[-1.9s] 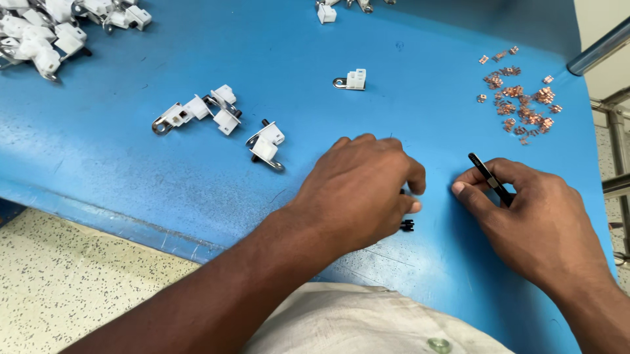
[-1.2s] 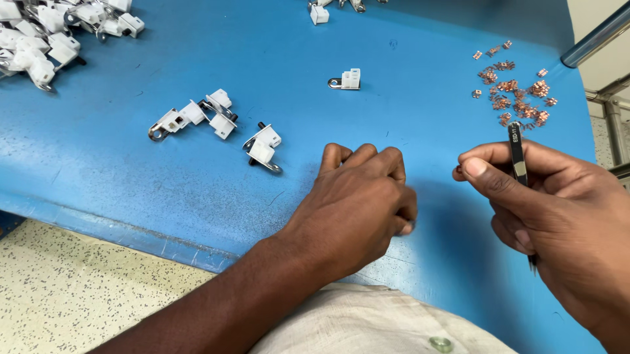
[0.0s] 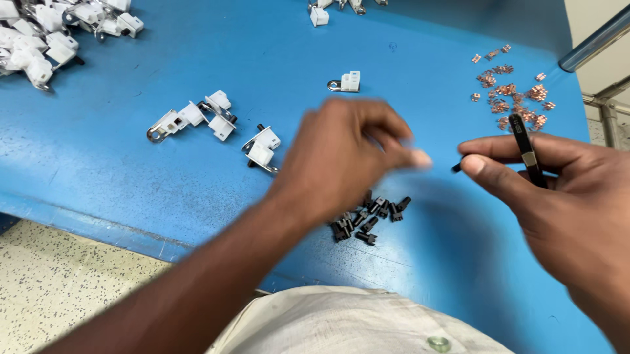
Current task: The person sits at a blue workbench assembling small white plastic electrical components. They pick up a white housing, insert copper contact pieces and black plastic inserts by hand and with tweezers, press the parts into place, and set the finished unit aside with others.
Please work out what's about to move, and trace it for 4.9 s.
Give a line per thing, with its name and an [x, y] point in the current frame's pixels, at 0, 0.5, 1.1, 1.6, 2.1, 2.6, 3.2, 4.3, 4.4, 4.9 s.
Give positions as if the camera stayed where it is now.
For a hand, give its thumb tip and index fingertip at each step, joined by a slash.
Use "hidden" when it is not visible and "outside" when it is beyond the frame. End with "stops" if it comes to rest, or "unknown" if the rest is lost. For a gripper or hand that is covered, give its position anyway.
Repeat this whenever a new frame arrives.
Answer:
black tweezers: [529, 157] [501, 178] [570, 127] [512, 172] [571, 103] [526, 121] [535, 126] [488, 112] [480, 119] [472, 136]
white housing with metal tab: [348, 83] [356, 89] [416, 144] [400, 154] [448, 155] [440, 155] [449, 160] [260, 111] stops
black plastic insert: [458, 167] [457, 155] [456, 137] [414, 148] [469, 149] hidden hidden hidden hidden hidden
small copper contact: hidden hidden hidden hidden hidden hidden hidden [461, 122] [452, 129] [451, 144]
left hand: [412, 159]/[397, 141] [361, 105]/[351, 91] [430, 156]/[422, 104] [425, 165]/[408, 117] [469, 172]/[459, 117] [464, 170]/[451, 113] [467, 178]/[447, 124] [393, 226]/[389, 216] [396, 215]/[395, 208] [404, 221]/[397, 211]
right hand: [472, 168]/[473, 161] [461, 187]/[467, 184] [481, 128]/[481, 123] [489, 145]/[469, 156] outside/[592, 58] outside/[553, 80] [626, 67]/[535, 92] [462, 127]/[476, 125] [453, 135]/[463, 131] [449, 151]/[460, 141]

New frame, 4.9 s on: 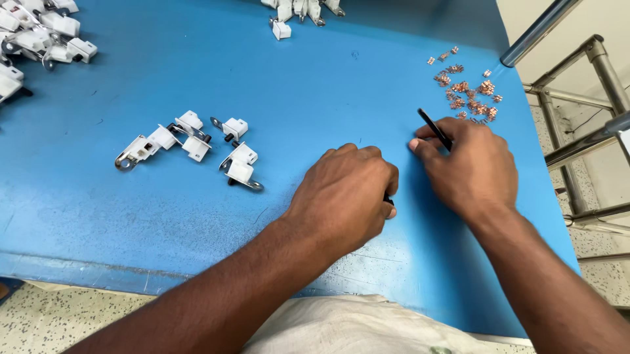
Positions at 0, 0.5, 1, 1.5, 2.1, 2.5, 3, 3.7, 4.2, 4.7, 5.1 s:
black tweezers: [436, 131] [467, 145] [506, 89] [532, 90] [466, 155] [467, 149] [463, 162] [483, 120] [446, 139] [459, 96] [455, 109]
white housing with metal tab: [281, 29] [281, 29] [281, 29] [281, 29] [281, 29] [281, 29] [283, 29] [379, 172] [371, 173] [396, 143] [394, 138]
black plastic insert: hidden hidden [423, 116] [443, 127] hidden hidden hidden [392, 143] [376, 156] hidden hidden
small copper contact: [418, 140] [419, 157] [425, 113] hidden hidden hidden hidden hidden hidden hidden hidden
left hand: [386, 217]/[378, 208] [406, 157]/[394, 165] [418, 134]/[422, 132] [414, 137]/[428, 138] [403, 190]/[386, 197] [378, 130]/[362, 137] [293, 40]/[282, 22] [406, 176]/[379, 127] [391, 183]/[360, 114] [412, 160]/[384, 83] [408, 158]/[389, 88]
right hand: [418, 146]/[426, 137] [426, 157]/[424, 153] [449, 116]/[427, 114] [475, 123]/[449, 128] [428, 189]/[421, 177] [438, 156]/[451, 150] [434, 166]/[447, 157] [411, 144]/[412, 129] [426, 148]/[413, 143] [524, 38]/[459, 90] [481, 39]/[451, 66]

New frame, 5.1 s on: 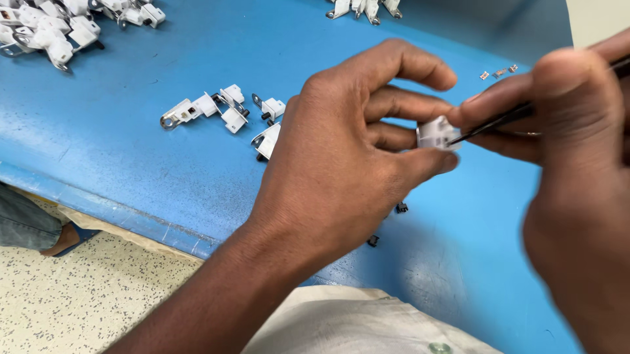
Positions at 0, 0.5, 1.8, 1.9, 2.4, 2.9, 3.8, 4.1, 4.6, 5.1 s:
black tweezers: [512, 116] [527, 176] [483, 184] [487, 181] [508, 136] [495, 164] [509, 188] [505, 187] [501, 190] [500, 190]
white housing with metal tab: [438, 135] [356, 137] [306, 135] [306, 135] [306, 135] [306, 135] [301, 126] hidden hidden hidden
black plastic insert: hidden hidden hidden hidden [429, 174] [422, 173] [462, 183] [461, 180] stops
left hand: [446, 164]/[440, 89] [369, 153]/[366, 119] [420, 215]/[416, 207] [438, 200]/[426, 193] [415, 173]/[420, 178] [408, 169]/[411, 178] [319, 151]/[318, 142] [274, 99]/[276, 97] [327, 50]/[320, 35] [358, 33]/[352, 22]
right hand: [562, 36]/[515, 71] [546, 153]/[531, 156] [457, 205]/[463, 198] [451, 194]/[452, 188] [456, 172]/[452, 164] [437, 167]/[429, 160] [476, 184]/[483, 181] [473, 183]/[481, 180] [467, 183]/[476, 181] [467, 183]/[478, 181]

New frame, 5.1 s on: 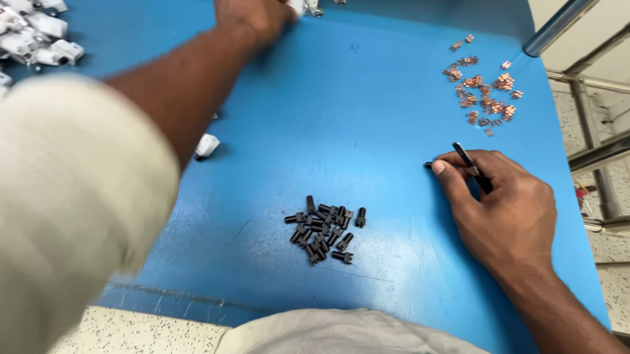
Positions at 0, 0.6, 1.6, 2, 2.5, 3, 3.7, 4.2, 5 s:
black tweezers: [472, 169] [490, 151] [495, 118] [483, 121] [515, 118] [484, 182] [518, 107] [504, 140] [520, 146]
white housing with metal tab: [295, 7] [362, 121] [378, 177] [386, 180] [311, 150] [281, 141] [245, 129] stops
black plastic insert: [429, 165] [427, 149] [401, 162] hidden hidden hidden hidden hidden hidden
left hand: [301, 26]/[294, 16] [373, 130]/[370, 115] [402, 182]/[395, 164] [405, 192]/[396, 179] [321, 158]/[325, 143] [301, 154]/[298, 132] [392, 205]/[381, 207] [385, 183]/[382, 182] [420, 206]/[403, 170]
right hand: [438, 168]/[450, 162] [436, 154]/[443, 152] [522, 96]/[482, 103] [567, 68]/[482, 94] [576, 88]/[532, 95] [504, 149]/[485, 154] [493, 127]/[498, 116] [466, 156]/[478, 151] [467, 162]/[457, 168]

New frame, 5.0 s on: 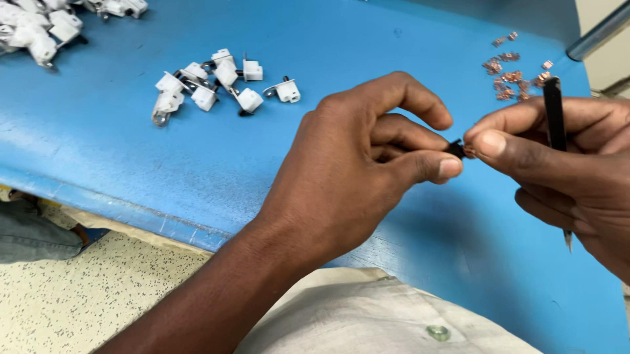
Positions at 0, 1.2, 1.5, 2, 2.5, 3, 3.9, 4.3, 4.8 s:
black tweezers: [556, 133] [489, 179] [487, 188] [584, 127] [559, 146] [577, 97] [511, 123] [491, 148] [552, 135]
white housing with metal tab: hidden hidden hidden [436, 157] [442, 148] [460, 157] [276, 118] stops
black plastic insert: [456, 148] hidden hidden [478, 129] [446, 139] hidden hidden hidden hidden
small copper contact: [476, 135] [476, 135] [476, 135] hidden hidden hidden hidden [456, 152] [454, 145]
right hand: [500, 144]/[487, 153] [452, 168]/[458, 159] [452, 177]/[458, 169] [502, 131]/[491, 127] [495, 156]/[485, 147] outside/[557, 73] [476, 143]/[496, 148] [461, 161]/[473, 154] [476, 146]/[477, 161]

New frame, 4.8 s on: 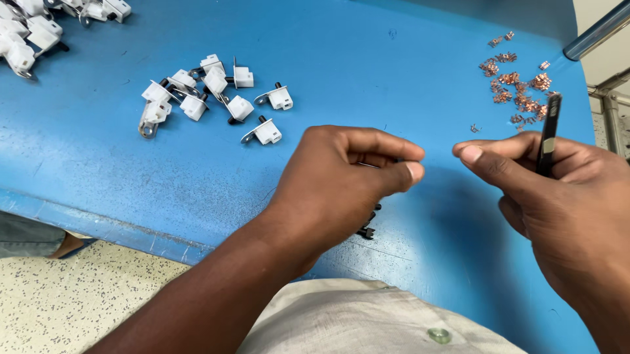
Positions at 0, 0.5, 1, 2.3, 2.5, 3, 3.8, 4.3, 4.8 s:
black tweezers: [548, 141] [531, 132] [550, 135] [543, 138] [510, 156] [503, 168] [481, 183] [473, 168] [474, 165]
black plastic insert: hidden hidden [422, 156] [426, 172] [418, 183] [427, 195] [431, 184] [433, 178] [436, 172]
small copper contact: [450, 150] [447, 143] [445, 134] [434, 170] hidden hidden hidden hidden hidden
left hand: [421, 175]/[416, 170] [437, 148]/[427, 156] [453, 178]/[416, 172] [440, 190]/[427, 173] [429, 196]/[411, 164] [447, 227]/[404, 188] [379, 4]/[351, 11] [378, 17]/[360, 3] [379, 26]/[369, 9]
right hand: [472, 152]/[472, 166] [458, 141]/[443, 156] [470, 141]/[460, 142] [457, 172]/[462, 166] [443, 182]/[441, 183] [452, 198]/[445, 197] [440, 183]/[450, 185] [443, 178]/[448, 179] [446, 174]/[455, 166]

